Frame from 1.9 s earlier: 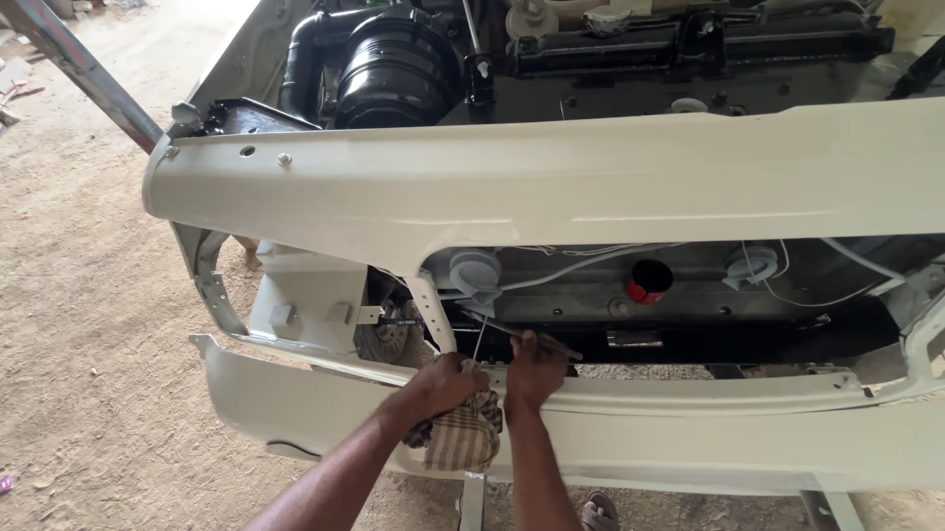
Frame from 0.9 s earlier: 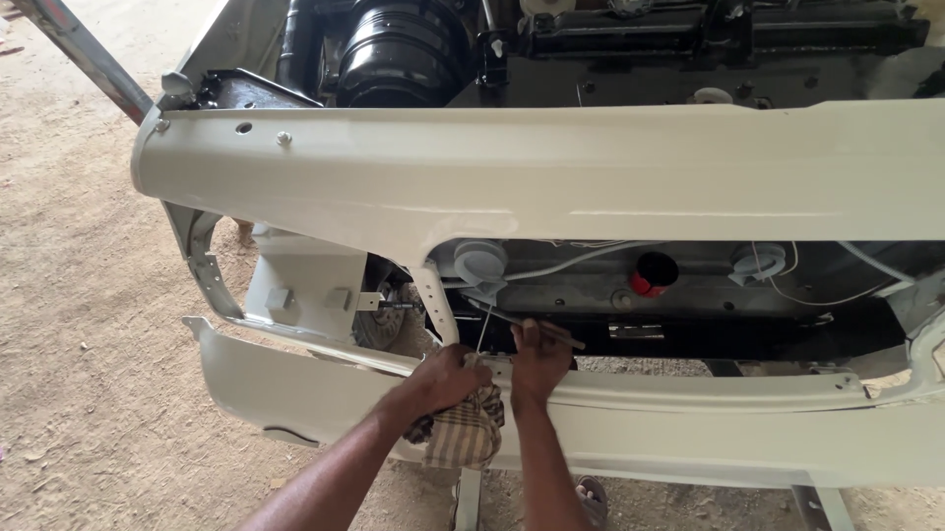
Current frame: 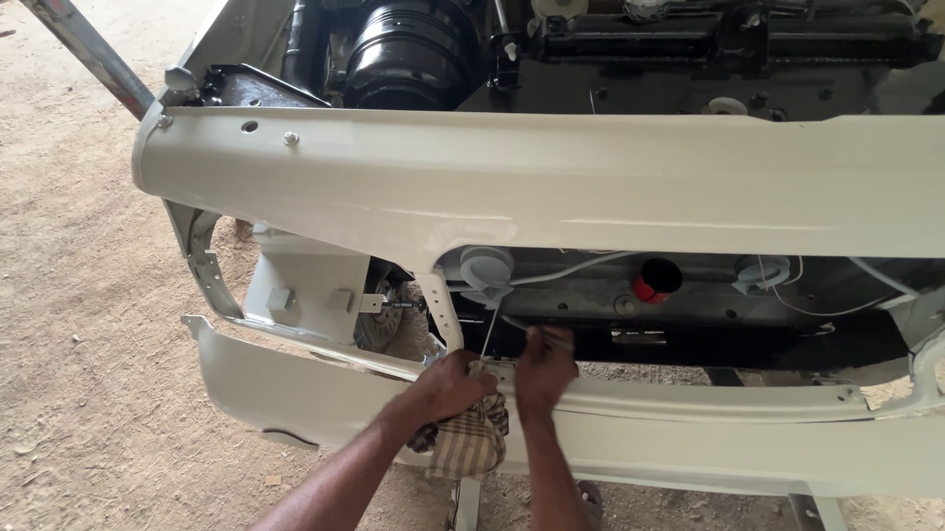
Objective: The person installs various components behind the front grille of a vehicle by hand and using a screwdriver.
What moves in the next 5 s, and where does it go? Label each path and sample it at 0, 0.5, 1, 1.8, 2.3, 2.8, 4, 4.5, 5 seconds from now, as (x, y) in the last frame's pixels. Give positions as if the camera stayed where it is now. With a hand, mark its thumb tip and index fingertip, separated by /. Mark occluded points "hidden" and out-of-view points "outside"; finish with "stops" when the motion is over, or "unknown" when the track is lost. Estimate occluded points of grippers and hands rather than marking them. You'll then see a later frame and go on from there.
thin paintbrush: (534, 333) hidden hidden (663, 268) (630, 345) (538, 314) (525, 329) (519, 334) (508, 322)
checkered cloth rag: (467, 437) hidden hidden (424, 423) (448, 423) (433, 423) (434, 427) (440, 423) (444, 421)
left hand: (490, 382)/(476, 360) (396, 218)/(387, 199) (348, 88)/(353, 78) (443, 354)/(441, 332) (465, 363)/(451, 341) (462, 359)/(447, 356) stops
right hand: (533, 329)/(538, 329) (552, 284)/(552, 274) (612, 109)/(624, 102) (652, 264)/(655, 267) (645, 346)/(643, 348) (539, 313)/(542, 315) (517, 320)/(519, 320) (520, 325)/(522, 325) (506, 315)/(507, 317)

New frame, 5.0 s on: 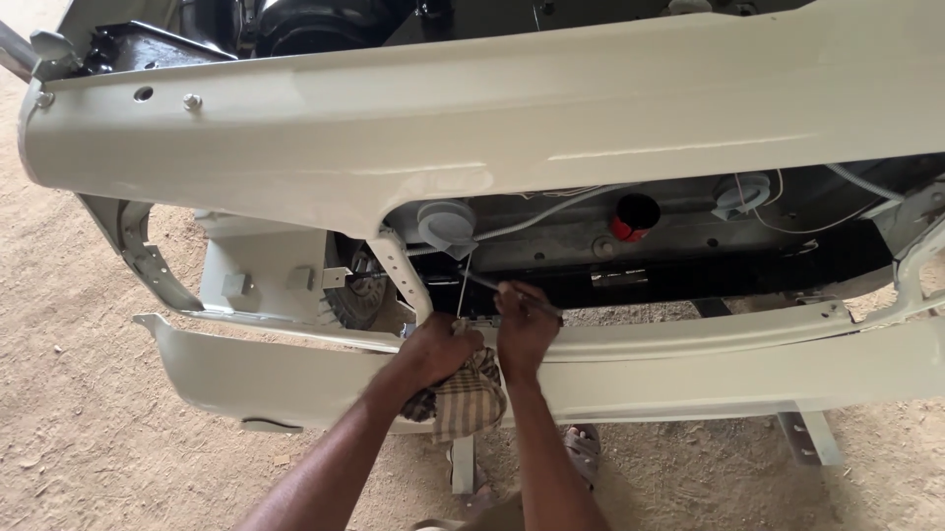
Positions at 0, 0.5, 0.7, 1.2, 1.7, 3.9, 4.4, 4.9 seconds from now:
thin paintbrush: (512, 294) (509, 284) (514, 301) (595, 325) (689, 297) (744, 212) (725, 226) (638, 212)
checkered cloth rag: (464, 397) (462, 394) (463, 397) (485, 405) (481, 394) hidden (498, 425) (486, 452)
right hand: (510, 286)/(511, 287) (498, 283)/(505, 281) (513, 302)/(520, 298) (593, 325)/(598, 317) (715, 299)/(707, 298) (738, 215)/(742, 212) (754, 225)/(743, 218) (616, 220)/(624, 215)

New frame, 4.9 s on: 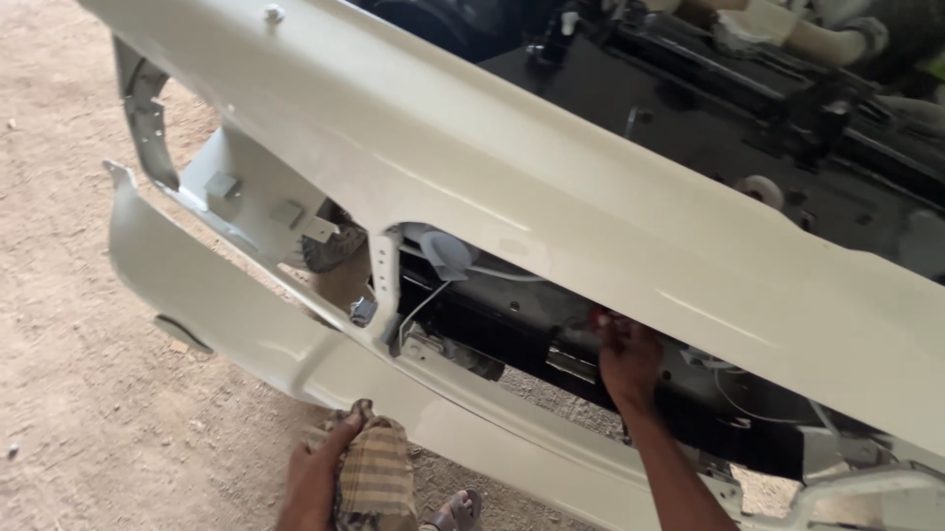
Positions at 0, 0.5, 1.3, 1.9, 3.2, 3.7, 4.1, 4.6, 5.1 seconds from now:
thin paintbrush: (626, 324) (547, 306) (523, 295) (513, 286) (510, 291) (685, 369) (662, 343) (708, 406) (651, 358)
checkered cloth rag: (372, 472) (369, 471) (440, 449) (444, 447) (435, 447) (423, 443) (428, 432) (413, 428) (424, 432)
left hand: (352, 418)/(336, 440) (355, 421)/(350, 429) (447, 394)/(427, 356) (447, 396)/(428, 353) (449, 401)/(435, 346) (441, 396)/(430, 350) (446, 384)/(434, 354) (437, 383)/(428, 365) (439, 383)/(435, 370)
right hand: (604, 320)/(613, 319) (551, 303)/(561, 301) (540, 296)/(544, 302) (522, 283)/(528, 287) (510, 291)/(513, 291) (680, 349)/(689, 342) (654, 329)/(658, 317) (720, 403)/(718, 394) (640, 354)/(641, 358)

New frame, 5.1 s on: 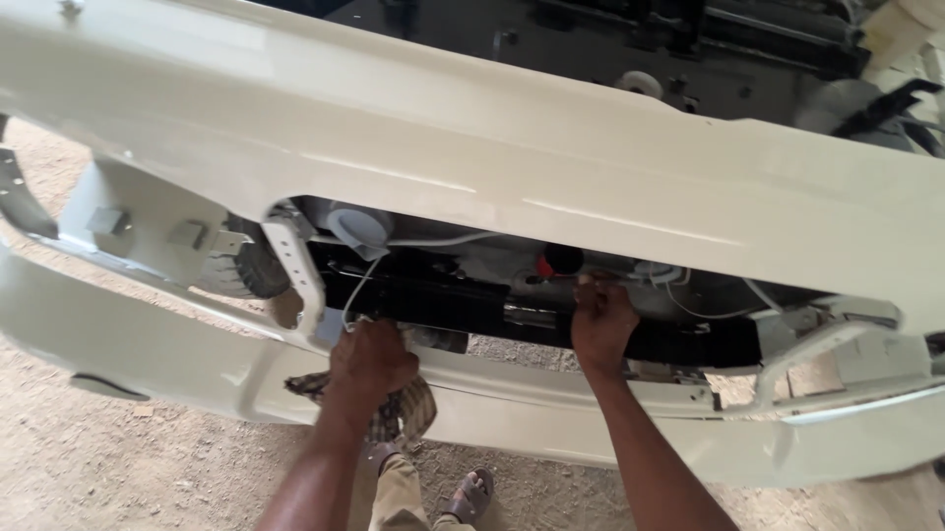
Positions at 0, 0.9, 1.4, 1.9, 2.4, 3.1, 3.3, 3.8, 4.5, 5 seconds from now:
thin paintbrush: (594, 280) (517, 260) (507, 250) (478, 258) (553, 279) (564, 262) (591, 278) (597, 282) (573, 280) (586, 287)
right hand: (583, 279)/(585, 283) (510, 264)/(513, 267) (503, 253)/(506, 251) (472, 257)/(474, 250) (554, 278)/(553, 275) (552, 255)/(561, 247) (585, 287)/(585, 281) (592, 286)/(592, 283) (572, 278)/(572, 274) (575, 290)/(582, 292)

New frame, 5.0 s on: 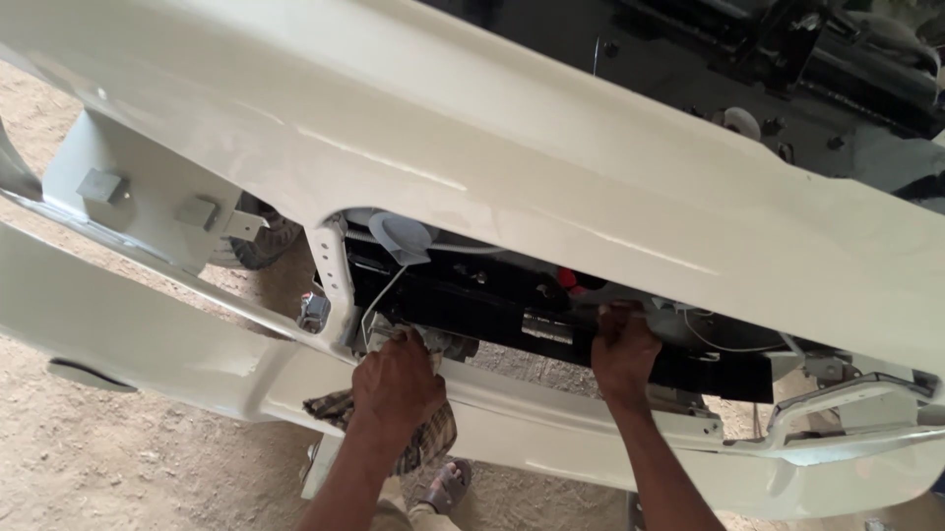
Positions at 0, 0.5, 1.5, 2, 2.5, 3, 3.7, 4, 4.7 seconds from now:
thin paintbrush: (617, 305) (629, 301) (596, 284) (598, 284) (662, 312) (606, 286) (544, 259) (525, 294) (506, 272)
checkered cloth rag: (418, 431) (418, 426) (417, 426) (416, 423) (412, 423) (419, 424) (416, 432) (395, 423) (394, 405)
left hand: (431, 375)/(410, 347) (427, 374)/(411, 349) (429, 372)/(409, 345) (427, 370)/(411, 346) (427, 372)/(409, 346) (428, 374)/(413, 341) (433, 383)/(418, 331) (423, 373)/(406, 342) (423, 358)/(403, 327)
right hand: (606, 307)/(612, 310) (618, 296)/(625, 293) (587, 281)/(593, 267) (586, 296)/(589, 286) (651, 303)/(650, 297) (624, 261)/(637, 245) (571, 249)/(568, 251) (541, 287)/(537, 284) (492, 264)/(494, 261)

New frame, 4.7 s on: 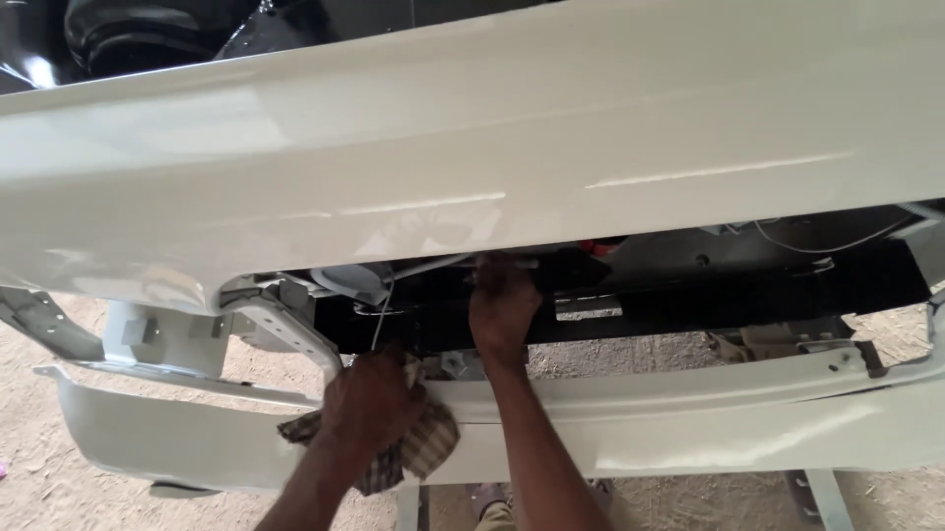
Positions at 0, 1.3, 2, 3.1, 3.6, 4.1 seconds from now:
thin paintbrush: (502, 264) (495, 263) (468, 274) (501, 299) (455, 308) (542, 294)
left hand: (419, 384)/(399, 359) (420, 394)/(393, 363) (422, 398)/(397, 374) (430, 407)/(413, 361) (424, 421)/(425, 367) (414, 411)/(420, 370)
right hand: (484, 262)/(485, 258) (485, 268)/(488, 263) (453, 272)/(458, 273) (484, 300)/(485, 296) (440, 304)/(443, 294) (531, 288)/(529, 276)

